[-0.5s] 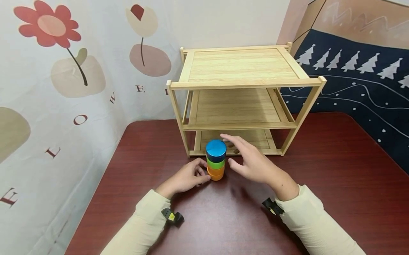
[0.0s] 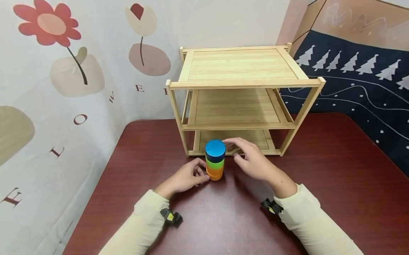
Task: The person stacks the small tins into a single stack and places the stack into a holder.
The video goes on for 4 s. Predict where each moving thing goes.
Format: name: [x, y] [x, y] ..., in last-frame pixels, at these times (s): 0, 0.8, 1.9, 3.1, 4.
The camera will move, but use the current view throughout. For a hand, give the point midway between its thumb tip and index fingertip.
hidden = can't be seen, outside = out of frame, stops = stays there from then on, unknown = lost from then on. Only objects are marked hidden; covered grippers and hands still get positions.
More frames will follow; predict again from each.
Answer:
right hand: [223, 148] [222, 152] [216, 160] [214, 165] [212, 172]

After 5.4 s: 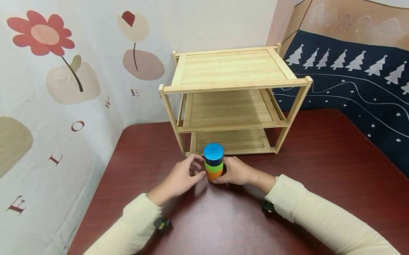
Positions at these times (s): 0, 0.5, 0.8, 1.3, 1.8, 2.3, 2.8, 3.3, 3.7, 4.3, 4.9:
stack of blue, green and orange tins: [214, 164] [217, 164] [218, 163] [220, 161] [222, 155] [221, 148] [222, 142] [228, 130] [230, 119] [234, 98] [234, 71]
left hand: [199, 168] [201, 157] [205, 156] [210, 155] [212, 151] [212, 145] [212, 139] [220, 127] [222, 114] [225, 88] [226, 56]
right hand: [206, 174] [209, 175] [209, 174] [210, 171] [213, 168] [214, 162] [215, 158] [218, 147] [219, 139] [224, 124] [225, 100]

